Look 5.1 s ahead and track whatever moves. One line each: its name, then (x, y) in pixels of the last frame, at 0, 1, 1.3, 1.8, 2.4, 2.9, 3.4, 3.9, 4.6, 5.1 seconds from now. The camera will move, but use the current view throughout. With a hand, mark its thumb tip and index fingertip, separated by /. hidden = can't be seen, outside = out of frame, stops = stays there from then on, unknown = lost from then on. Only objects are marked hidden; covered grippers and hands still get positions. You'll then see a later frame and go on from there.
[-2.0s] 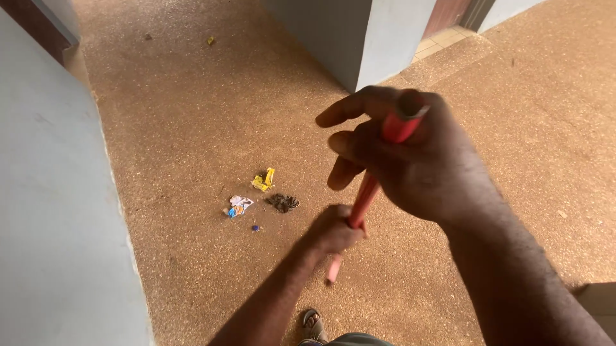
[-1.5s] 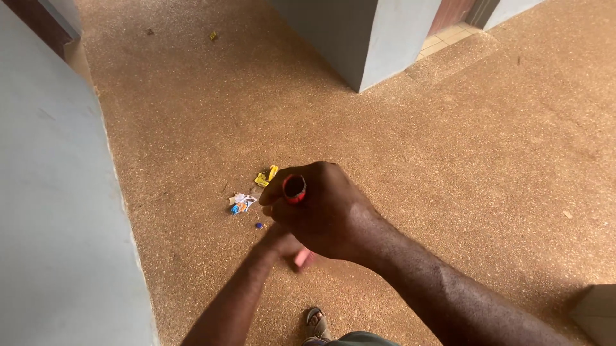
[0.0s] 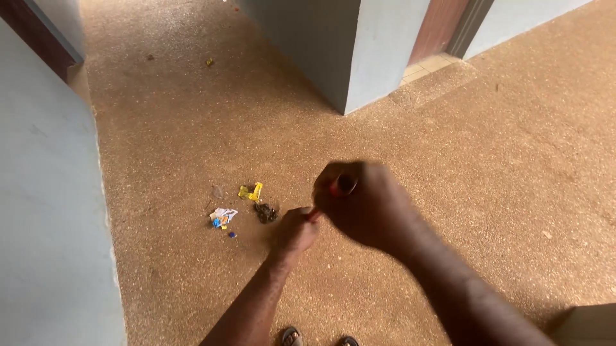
red-handled broom: (312, 216) (326, 205) (403, 212) (346, 213) (338, 163) (280, 178) (280, 154) (276, 203) (329, 154) (368, 182)
dark crumpled scrap: (265, 212) (265, 212) (265, 212) (265, 212) (265, 212) (265, 212) (235, 212) (235, 195) stops
left hand: (314, 219)/(317, 220) (326, 201)/(339, 192) (395, 214)/(391, 219) (357, 208)/(349, 206) (345, 186)/(346, 181) (314, 184)/(319, 183) (302, 168)/(310, 164) (302, 213)/(303, 209) (336, 179)/(332, 183) (372, 211)/(370, 209)
right hand: (320, 191)/(318, 198) (363, 195)/(356, 192) (462, 131)/(457, 128) (331, 169)/(324, 149) (322, 84)/(315, 76) (251, 124)/(243, 117) (274, 120)/(265, 118) (217, 133)/(212, 131) (312, 76)/(309, 66) (342, 115)/(334, 109)

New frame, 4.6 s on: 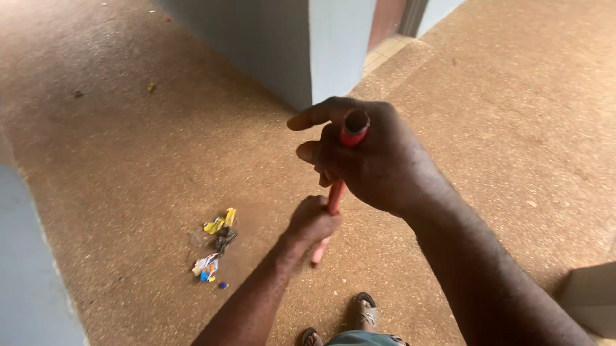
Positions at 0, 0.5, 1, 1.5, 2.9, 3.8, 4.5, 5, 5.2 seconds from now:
red-handled broom: (332, 210) (377, 222) (335, 175) (385, 186) (330, 127) (337, 83) (253, 113) (283, 63) (259, 80)
left hand: (336, 218)/(333, 224) (378, 240)/(377, 238) (326, 185)/(327, 190) (406, 180)/(401, 197) (338, 148)/(339, 150) (359, 85)/(360, 82) (255, 134)/(253, 134) (308, 80)/(307, 80) (286, 81)/(276, 71)
right hand: (307, 148)/(299, 131) (343, 169)/(331, 162) (365, 134)/(350, 131) (353, 134)/(338, 123) (301, 62)/(299, 65) (311, 30)/(317, 38) (272, 64)/(270, 70) (242, 10)/(246, 20) (227, 34)/(231, 46)

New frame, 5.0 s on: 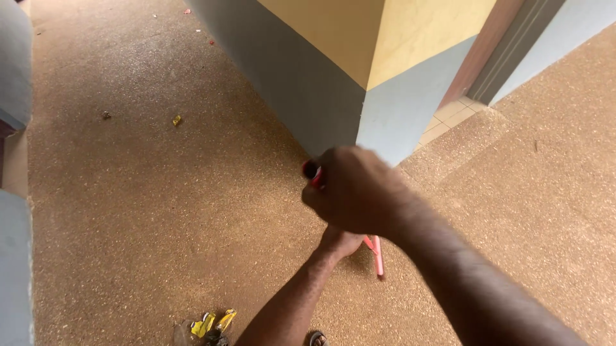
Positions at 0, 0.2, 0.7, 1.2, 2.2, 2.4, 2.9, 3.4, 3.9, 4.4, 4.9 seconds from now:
red-handled broom: (351, 221) (316, 245) (272, 218) (311, 196) (283, 196) (275, 214) (257, 185) (273, 228) (258, 207) (265, 217) (238, 233)
left hand: (376, 221)/(373, 216) (349, 228)/(336, 204) (280, 221)/(276, 221) (360, 190)/(353, 183) (289, 210)/(288, 210) (283, 223)/(278, 219) (259, 188)/(242, 172) (278, 235)/(272, 232) (266, 201)/(266, 202) (272, 222)/(269, 229) (243, 237)/(237, 235)
right hand: (314, 187)/(316, 193) (284, 210)/(286, 222) (274, 194)/(274, 195) (288, 168)/(291, 176) (260, 122)/(253, 116) (239, 164)/(237, 166) (259, 172)/(238, 167) (239, 149)/(247, 149) (255, 204)/(253, 203) (236, 149)/(228, 139) (227, 220)/(227, 217)

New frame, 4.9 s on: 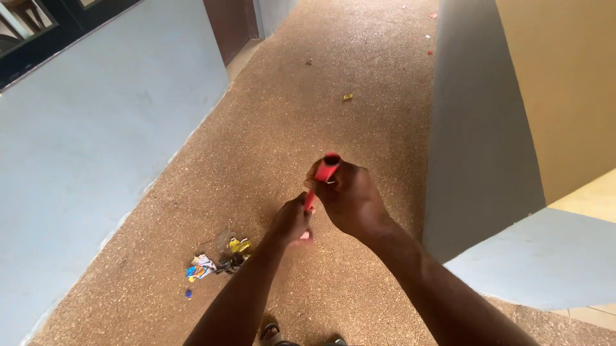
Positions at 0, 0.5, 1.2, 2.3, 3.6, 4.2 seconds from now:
red-handled broom: (309, 202) (295, 204) (254, 206) (303, 190) (341, 157) (321, 183)
yellow wrapper: (239, 245) (220, 246) hidden (287, 163) (328, 141) (296, 120)
narrow yellow wrapper: hidden hidden (257, 235) hidden hidden (288, 113)
crumpled white paper: (203, 262) (203, 262) (239, 221) (294, 166) stops
left hand: (310, 210)/(308, 205) (306, 211)/(299, 210) (267, 213)/(266, 210) (311, 201)/(309, 197) (338, 172)/(342, 162) (323, 203)/(319, 205)
right hand: (310, 182)/(311, 181) (328, 152)/(331, 151) (245, 188)/(244, 185) (300, 149)/(300, 146) (346, 142)/(341, 141) (352, 118)/(353, 116)

